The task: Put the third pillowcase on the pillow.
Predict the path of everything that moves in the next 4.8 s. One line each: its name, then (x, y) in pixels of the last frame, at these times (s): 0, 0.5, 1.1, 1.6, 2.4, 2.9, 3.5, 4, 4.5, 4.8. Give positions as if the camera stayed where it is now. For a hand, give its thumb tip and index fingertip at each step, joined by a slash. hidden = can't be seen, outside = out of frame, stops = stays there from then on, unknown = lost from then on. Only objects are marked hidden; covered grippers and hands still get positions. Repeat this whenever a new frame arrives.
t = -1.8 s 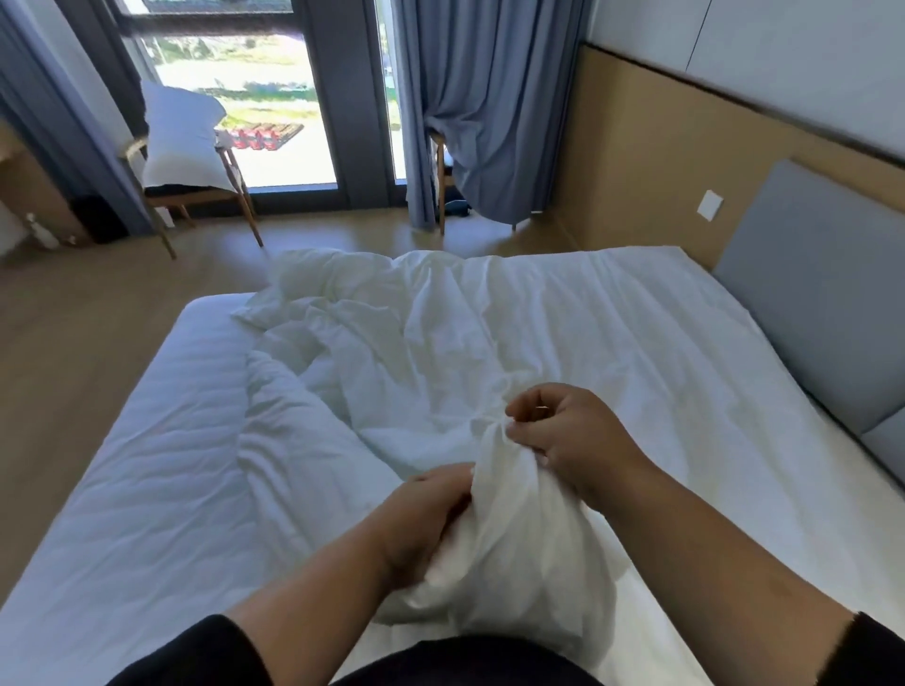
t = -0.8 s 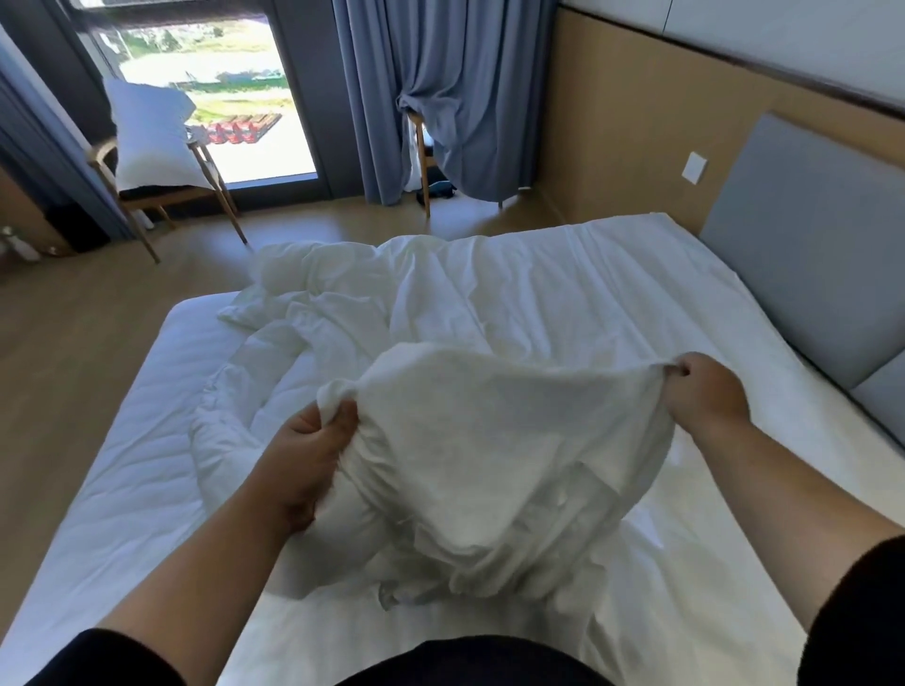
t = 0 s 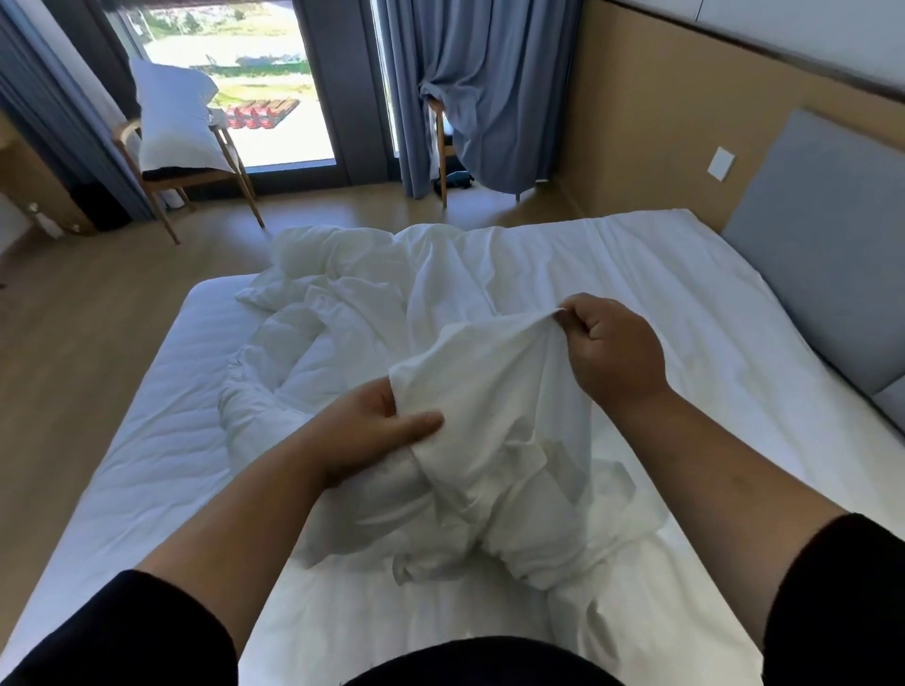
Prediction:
white duvet with cover: (474, 403) (465, 402) (455, 384) (451, 371) (418, 380) (447, 406) (449, 400) (469, 416) (500, 412) (526, 418)
left hand: (449, 415)/(447, 403) (440, 370)/(447, 386) (433, 401)/(443, 370) (499, 381)/(489, 410) (392, 437)/(407, 369) (403, 444)/(402, 448) (436, 463)/(435, 469) (485, 504)/(467, 511) (532, 510)/(522, 522) (550, 516)/(546, 510)
right hand: (564, 309)/(553, 313) (487, 493)/(473, 448) (550, 185)/(543, 244) (488, 220)/(495, 256) (646, 314)/(614, 298) (601, 512)/(601, 486) (591, 503)/(587, 505) (695, 543)/(689, 547) (591, 496)/(623, 470) (632, 511)/(630, 492)

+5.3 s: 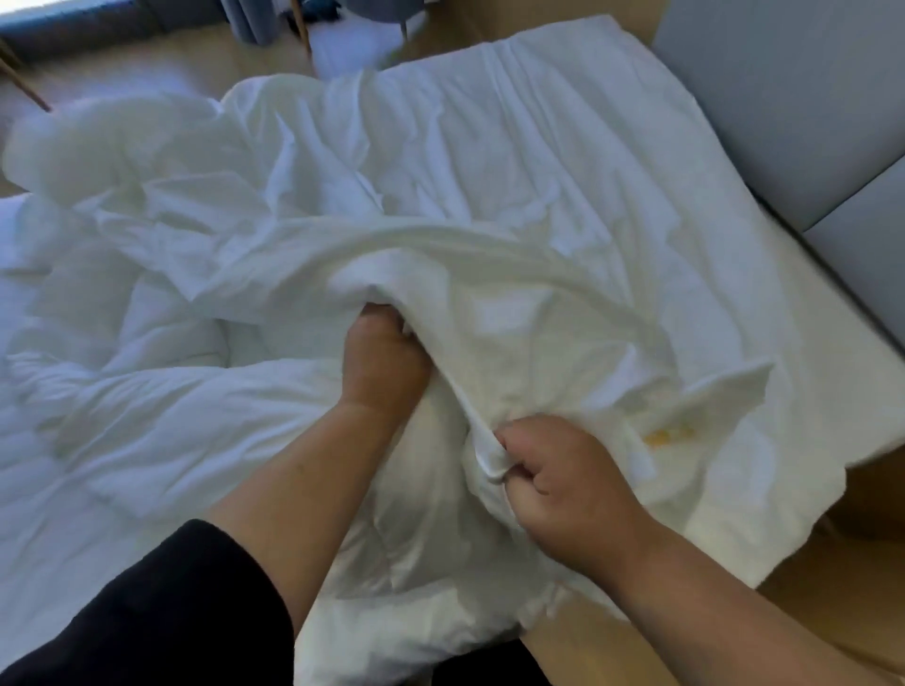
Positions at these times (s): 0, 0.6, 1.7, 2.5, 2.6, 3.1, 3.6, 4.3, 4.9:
white duvet with cover: (424, 325) (432, 366) (371, 361) (203, 453) (227, 431) (42, 524) (156, 458) (339, 396) (229, 374)
left hand: (423, 325)/(418, 325) (460, 461)/(450, 433) (407, 419)/(430, 404) (217, 546)/(198, 450) (228, 509)/(192, 411) (49, 681)/(164, 580) (217, 599)/(229, 576) (426, 549)/(451, 521) (207, 497)/(225, 488)
right hand: (513, 474)/(525, 477) (543, 454)/(539, 467) (455, 498)/(463, 546) (296, 565)/(298, 569) (271, 557)/(268, 578) (113, 524)/(91, 549) (198, 512)/(242, 441) (246, 192)/(237, 189) (400, 608)/(369, 499)

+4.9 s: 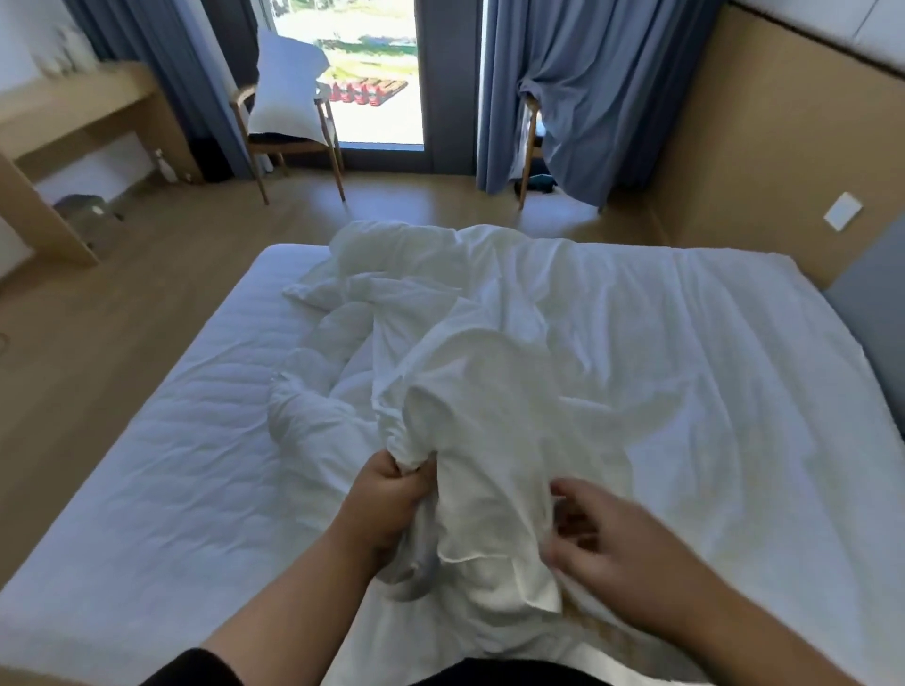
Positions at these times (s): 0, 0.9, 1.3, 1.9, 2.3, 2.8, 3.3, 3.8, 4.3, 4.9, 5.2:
white duvet with cover: (481, 403) (428, 414) (393, 390) (433, 394) (411, 390) (381, 382) (406, 394) (398, 400) (395, 405) (392, 392) (366, 399)
left hand: (442, 458)/(455, 458) (393, 449)/(420, 469) (327, 363)/(323, 397) (442, 472)/(451, 468) (425, 456)/(447, 462) (365, 446)/(380, 426) (348, 409)/(357, 416) (296, 476)/(280, 478) (326, 430)/(305, 417) (374, 476)/(350, 494) (348, 478)/(312, 484)
right hand: (533, 557)/(530, 497) (416, 494)/(435, 472) (435, 456)/(466, 481) (461, 506)/(462, 496) (373, 330)/(377, 322) (426, 398)/(445, 434) (465, 453)/(455, 453) (448, 480)/(445, 490) (417, 474)/(417, 464) (444, 446)/(471, 423) (397, 382)/(380, 372)

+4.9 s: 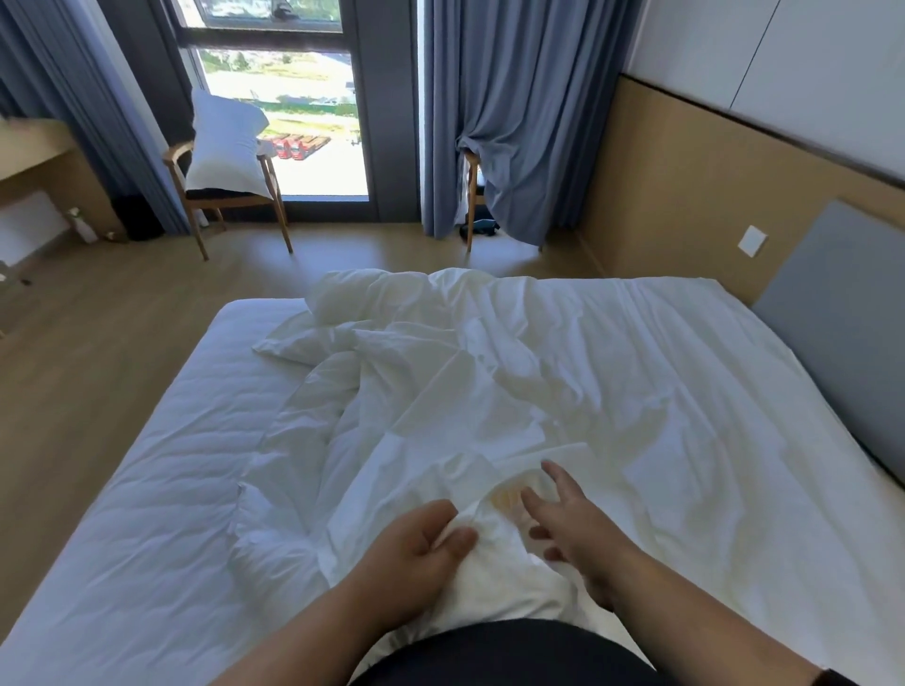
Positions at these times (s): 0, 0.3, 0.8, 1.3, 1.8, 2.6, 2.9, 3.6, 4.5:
white duvet with cover: (474, 438) (453, 449) (445, 449) (462, 439) (458, 437) (465, 434) (466, 435) (458, 444) (411, 467)
left hand: (473, 529)/(451, 552) (451, 535)/(412, 549) (397, 541)/(399, 569) (499, 570)/(477, 590) (447, 542)/(406, 556) (375, 411)/(369, 434) (396, 473)/(382, 485) (420, 587)/(410, 516) (359, 649)/(360, 562)
right hand: (520, 487)/(533, 460) (476, 428)/(466, 420) (483, 514)/(503, 488) (496, 543)/(507, 566) (510, 525)/(522, 552) (481, 525)/(462, 526) (494, 508)/(473, 507) (484, 429)/(513, 450) (402, 579)/(371, 548)

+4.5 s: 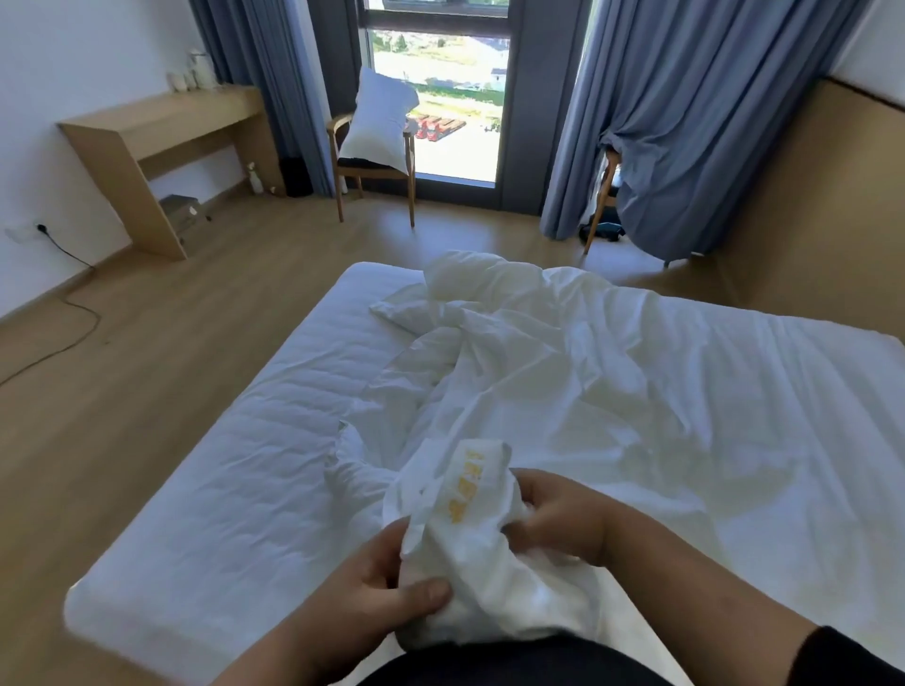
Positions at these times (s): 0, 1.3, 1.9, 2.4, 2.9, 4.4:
white duvet with cover: (523, 446) (537, 448) (559, 436) (564, 434) (527, 438) (577, 440)
left hand: (457, 589)/(465, 515) (448, 534)/(451, 541) (478, 474)/(499, 398) (518, 496)/(511, 415) (417, 425)/(423, 423) (517, 500)/(534, 458)
right hand: (492, 546)/(466, 509) (509, 488)/(514, 502) (551, 517)/(538, 500) (531, 498)/(531, 493) (526, 527)/(531, 516) (573, 530)/(555, 466)

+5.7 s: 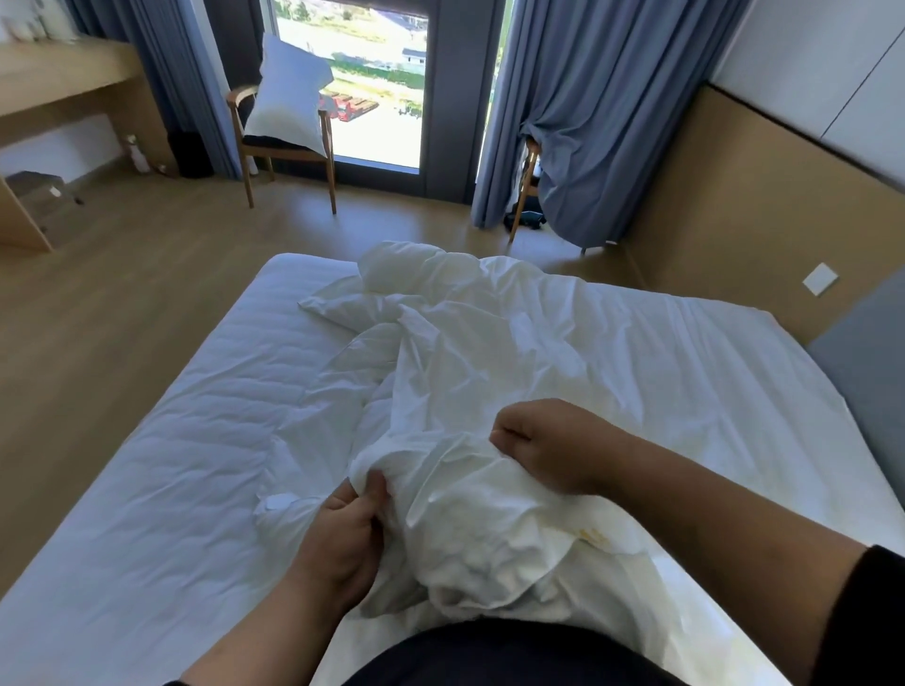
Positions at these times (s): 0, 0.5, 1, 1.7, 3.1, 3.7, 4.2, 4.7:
white duvet with cover: (495, 446) (496, 445) (511, 441) (495, 470) (541, 526) (647, 513) (692, 495) (773, 493)
left hand: (381, 469)/(406, 462) (428, 480)/(419, 467) (486, 509)/(478, 481) (296, 464)/(290, 437) (439, 558)/(473, 502) (458, 472)/(462, 461) (505, 455)/(511, 386) (833, 555)/(811, 557)
right hand: (490, 434)/(516, 457) (513, 412)/(528, 429) (535, 445)/(533, 433) (543, 632)/(582, 565) outside outside/(894, 661) outside outside

